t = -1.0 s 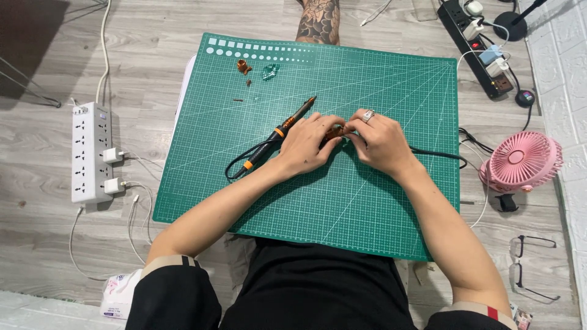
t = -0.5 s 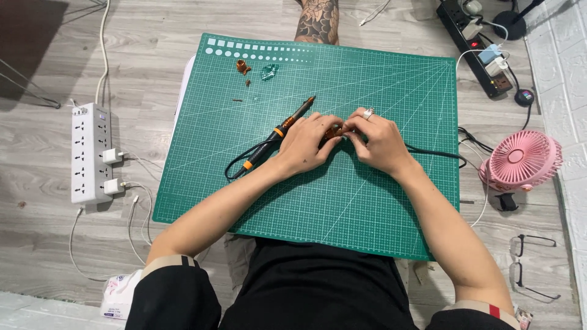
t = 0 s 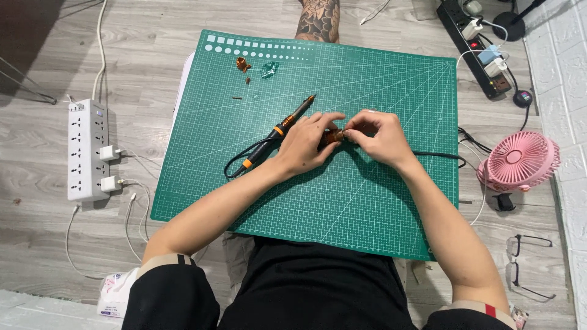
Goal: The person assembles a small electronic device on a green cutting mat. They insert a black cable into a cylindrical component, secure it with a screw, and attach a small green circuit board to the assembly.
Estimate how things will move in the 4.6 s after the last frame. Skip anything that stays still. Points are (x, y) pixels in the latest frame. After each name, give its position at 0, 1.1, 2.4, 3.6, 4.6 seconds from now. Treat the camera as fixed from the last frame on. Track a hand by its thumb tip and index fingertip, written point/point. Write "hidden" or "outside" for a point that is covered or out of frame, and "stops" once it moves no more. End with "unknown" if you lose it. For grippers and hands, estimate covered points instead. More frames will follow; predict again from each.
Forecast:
black cable: (415, 153) (423, 160) (424, 163) (406, 159) (406, 159)
left hand: (335, 143)/(342, 115) (335, 142)/(346, 126) (335, 138)/(342, 119) (335, 133)/(345, 125) (335, 134)/(345, 127)
right hand: (349, 134)/(349, 132) (350, 140)/(350, 132) (358, 132)/(351, 125) (363, 126)/(360, 121) (467, 222)/(459, 207)

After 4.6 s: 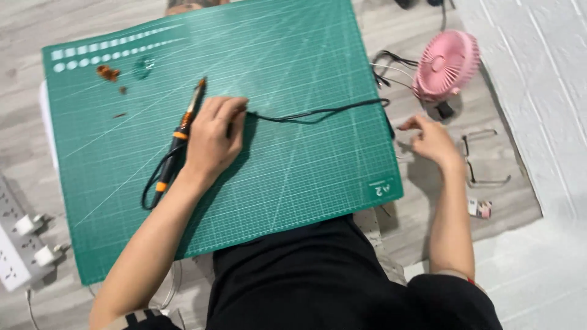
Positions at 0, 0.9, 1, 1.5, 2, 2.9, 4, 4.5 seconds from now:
black and orange cylindrical component: (231, 126) (222, 116) (221, 116) (224, 118) (228, 116) (235, 113) stops
left hand: (241, 111)/(247, 100) (243, 108)/(249, 95) (242, 109)/(249, 95) (244, 110)/(250, 97) (244, 110)/(247, 93) (227, 169)/(224, 148) (182, 235)/(172, 235) (163, 240)/(159, 243)
right hand: (417, 143)/(406, 130) (382, 154)/(399, 131) (379, 154)/(397, 131) (378, 152)/(396, 130) (394, 144)/(395, 131) (404, 150)/(408, 143) (394, 178)/(403, 177) (393, 177)/(399, 175)

